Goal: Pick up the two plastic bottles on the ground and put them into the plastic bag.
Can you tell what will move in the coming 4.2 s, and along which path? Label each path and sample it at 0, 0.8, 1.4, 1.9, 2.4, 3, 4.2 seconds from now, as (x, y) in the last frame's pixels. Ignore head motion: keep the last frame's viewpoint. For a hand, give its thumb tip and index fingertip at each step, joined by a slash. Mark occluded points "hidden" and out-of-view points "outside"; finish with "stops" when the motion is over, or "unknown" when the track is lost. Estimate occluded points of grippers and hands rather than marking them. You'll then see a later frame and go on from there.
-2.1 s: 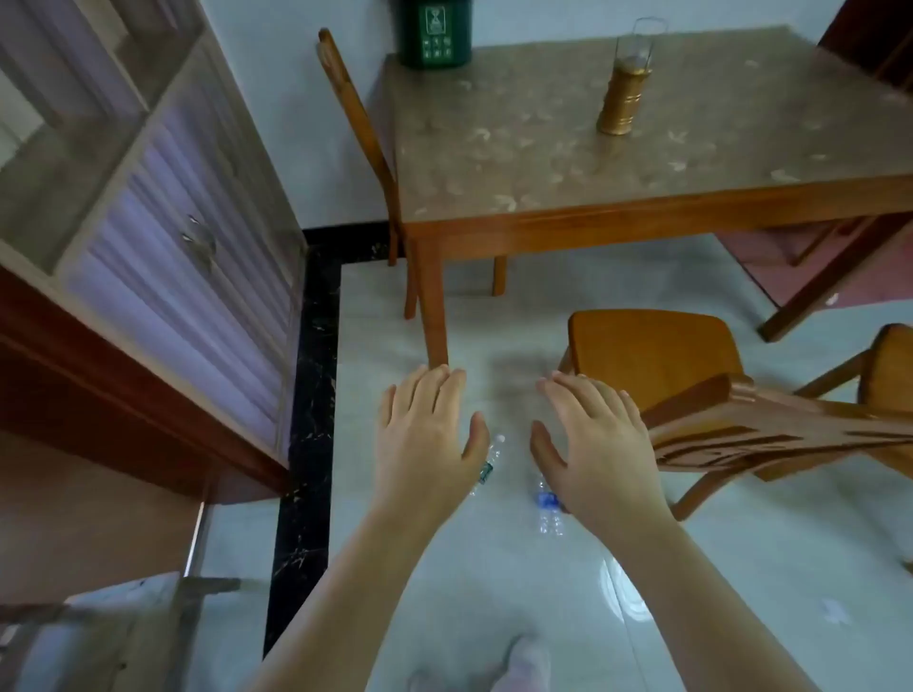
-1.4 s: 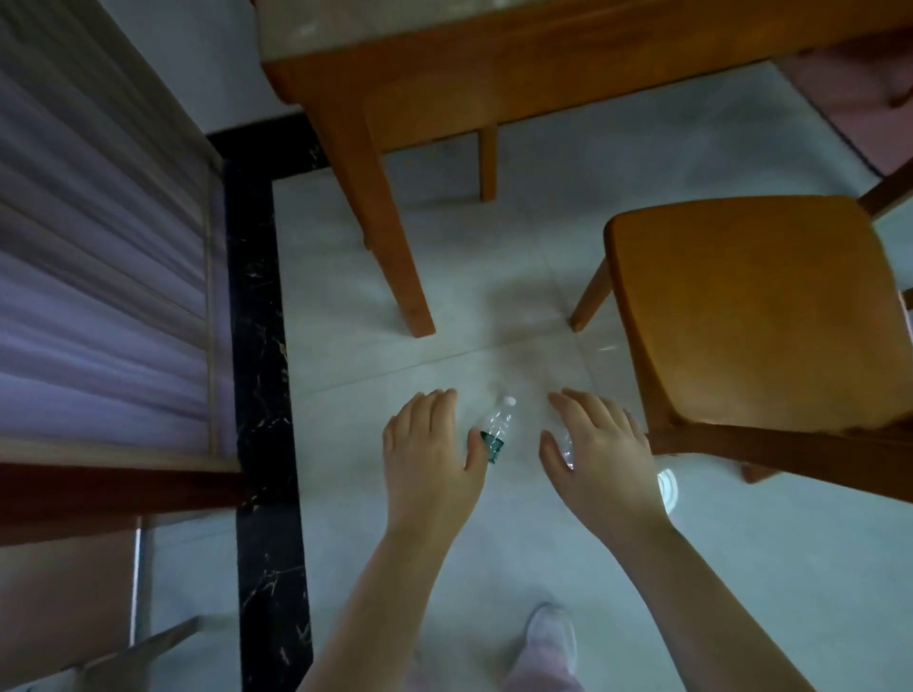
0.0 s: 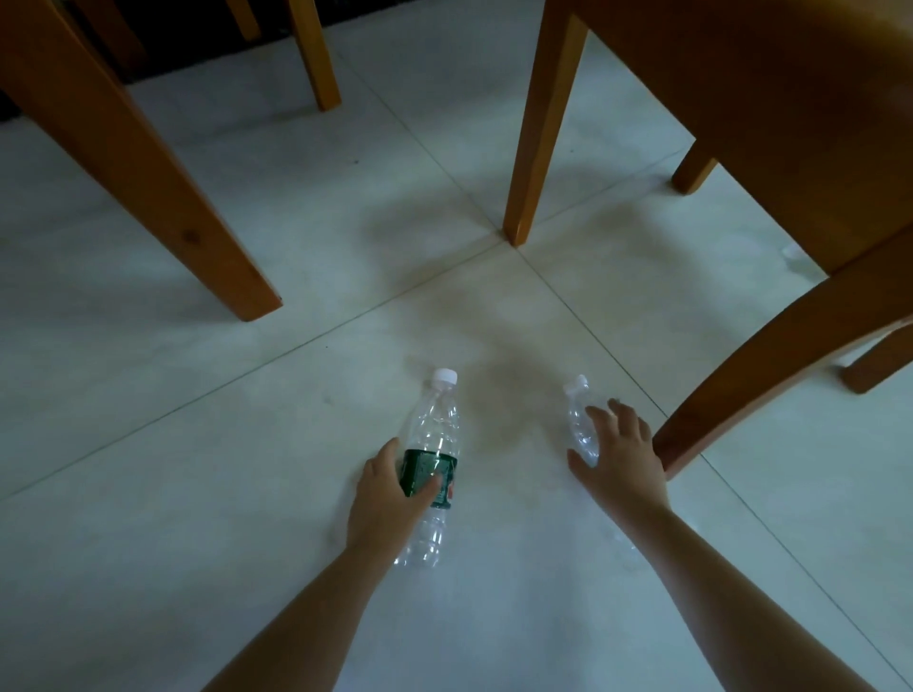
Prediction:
clear plastic bottle with green label: (429, 471) (449, 467) (410, 422) (341, 392) hidden hidden hidden
clear plastic bottle with blue label: (591, 445) (597, 500) (555, 463) (554, 446) hidden hidden hidden
left hand: (435, 475)/(395, 438) (464, 481)/(433, 435) (424, 438)/(384, 393) (369, 423)/(282, 353) unknown
right hand: (571, 450)/(589, 407) (575, 474)/(599, 417) (527, 437)/(557, 373) (504, 391)/(560, 282) unknown

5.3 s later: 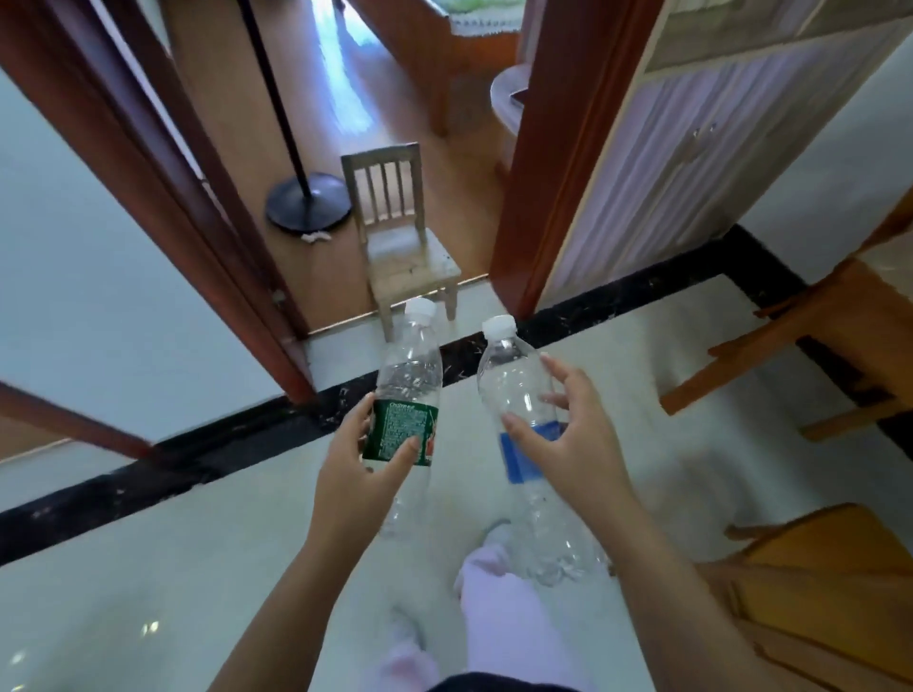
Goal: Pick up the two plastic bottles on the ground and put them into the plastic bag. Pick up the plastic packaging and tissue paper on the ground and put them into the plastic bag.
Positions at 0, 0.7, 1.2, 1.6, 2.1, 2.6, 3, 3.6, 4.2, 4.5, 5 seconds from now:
clear plastic bottle with green label: (402, 421) outside outside outside outside outside outside outside outside stops
clear plastic bottle with blue label: (529, 449) (287, 574) outside outside outside outside outside outside stops
left hand: (413, 443)/(379, 393) outside outside outside outside outside outside outside outside outside outside
right hand: (499, 415)/(533, 359) (183, 614)/(177, 519) outside outside outside outside outside outside outside outside outside

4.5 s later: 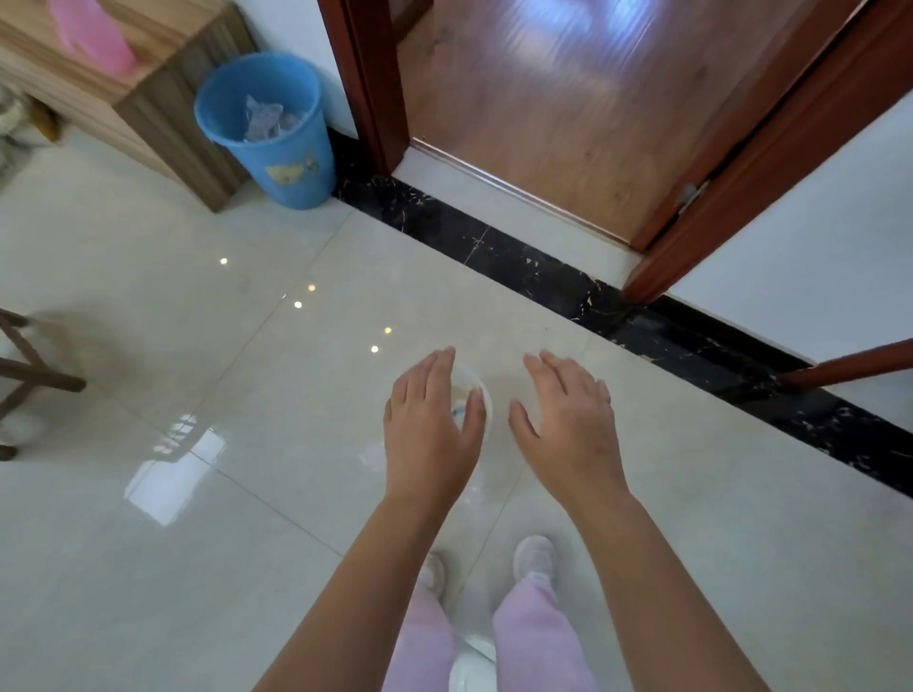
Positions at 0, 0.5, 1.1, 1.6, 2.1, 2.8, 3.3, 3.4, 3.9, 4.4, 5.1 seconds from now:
left hand: (474, 389)/(449, 348) (718, 522)/(690, 400) unknown
right hand: (515, 399)/(529, 354) (856, 580)/outside unknown

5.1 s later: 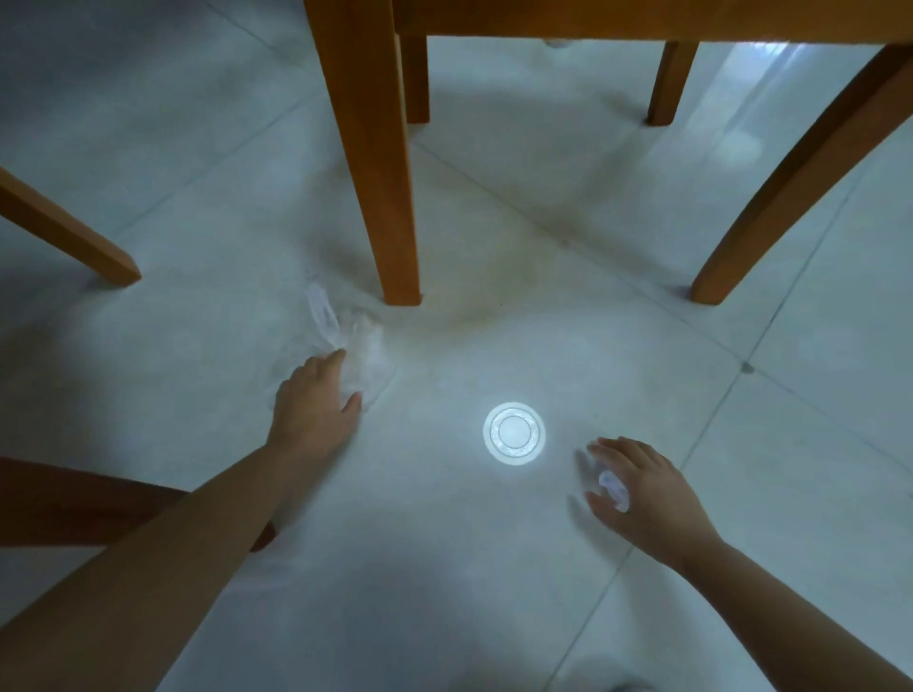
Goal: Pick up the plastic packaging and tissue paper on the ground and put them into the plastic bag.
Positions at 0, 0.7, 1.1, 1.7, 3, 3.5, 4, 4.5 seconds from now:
crumpled clear plastic packaging: (342, 350) (403, 389) (400, 382) (385, 357) hidden hidden hidden hidden
crumpled white tissue: (613, 489) (630, 509) (606, 483) (502, 353) hidden hidden hidden hidden
left hand: (355, 391)/(337, 351) (418, 434)/(421, 402) (403, 419)/(410, 409) (362, 371)/(373, 368) unknown
right hand: (589, 505)/(590, 457) (624, 525)/(614, 502) (595, 491)/(589, 483) (511, 380)/(512, 357) unknown

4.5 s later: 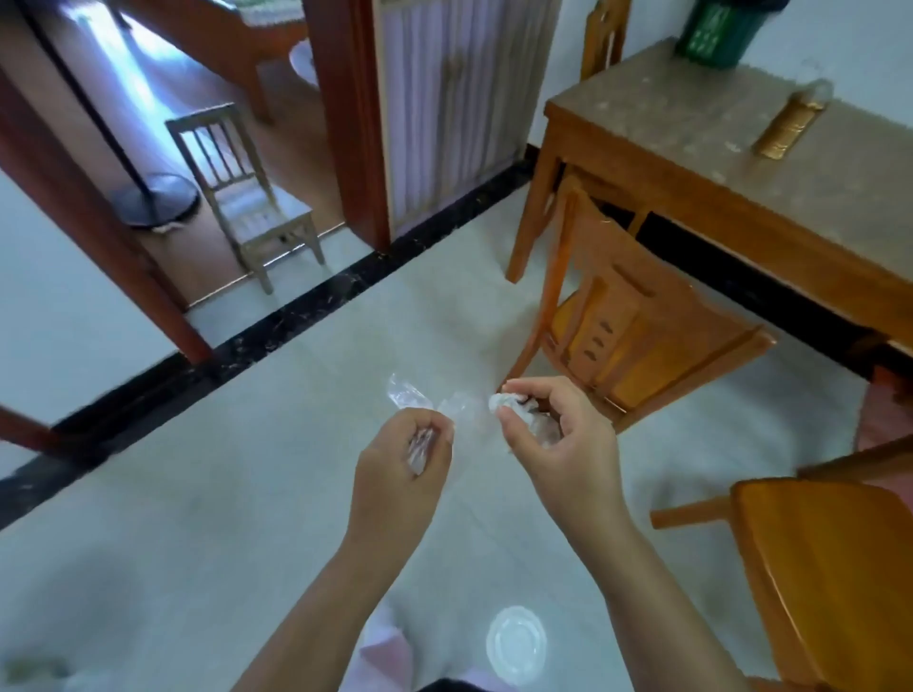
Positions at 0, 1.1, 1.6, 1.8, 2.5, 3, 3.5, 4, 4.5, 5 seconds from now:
crumpled clear plastic packaging: (435, 418) outside outside outside outside outside outside outside outside hidden
crumpled white tissue: (524, 415) outside outside outside outside outside hidden hidden hidden hidden
left hand: (447, 433)/(454, 435) outside outside outside outside outside outside outside outside outside
right hand: (497, 406)/(504, 389) outside outside outside outside outside outside outside outside outside

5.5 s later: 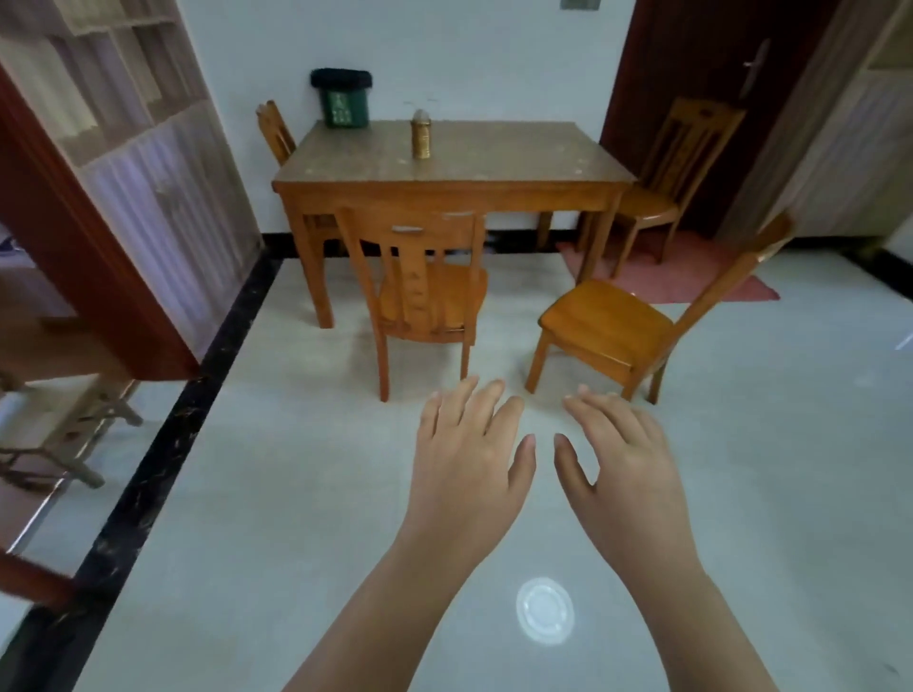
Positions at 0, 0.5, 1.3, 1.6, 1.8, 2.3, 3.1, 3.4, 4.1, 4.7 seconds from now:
left hand: (525, 434)/(512, 406) (620, 288)/(614, 272) (882, 268)/(879, 255) (908, 266)/(906, 255) outside outside (840, 160)/(835, 152) (791, 141)/(784, 136) (722, 181)/(713, 181) (667, 265)/(659, 264)
right hand: (559, 444)/(569, 406) (654, 302)/(669, 280) outside outside outside outside (860, 153)/(858, 145) (809, 136)/(804, 129) (725, 167)/(716, 165) (667, 259)/(661, 256)

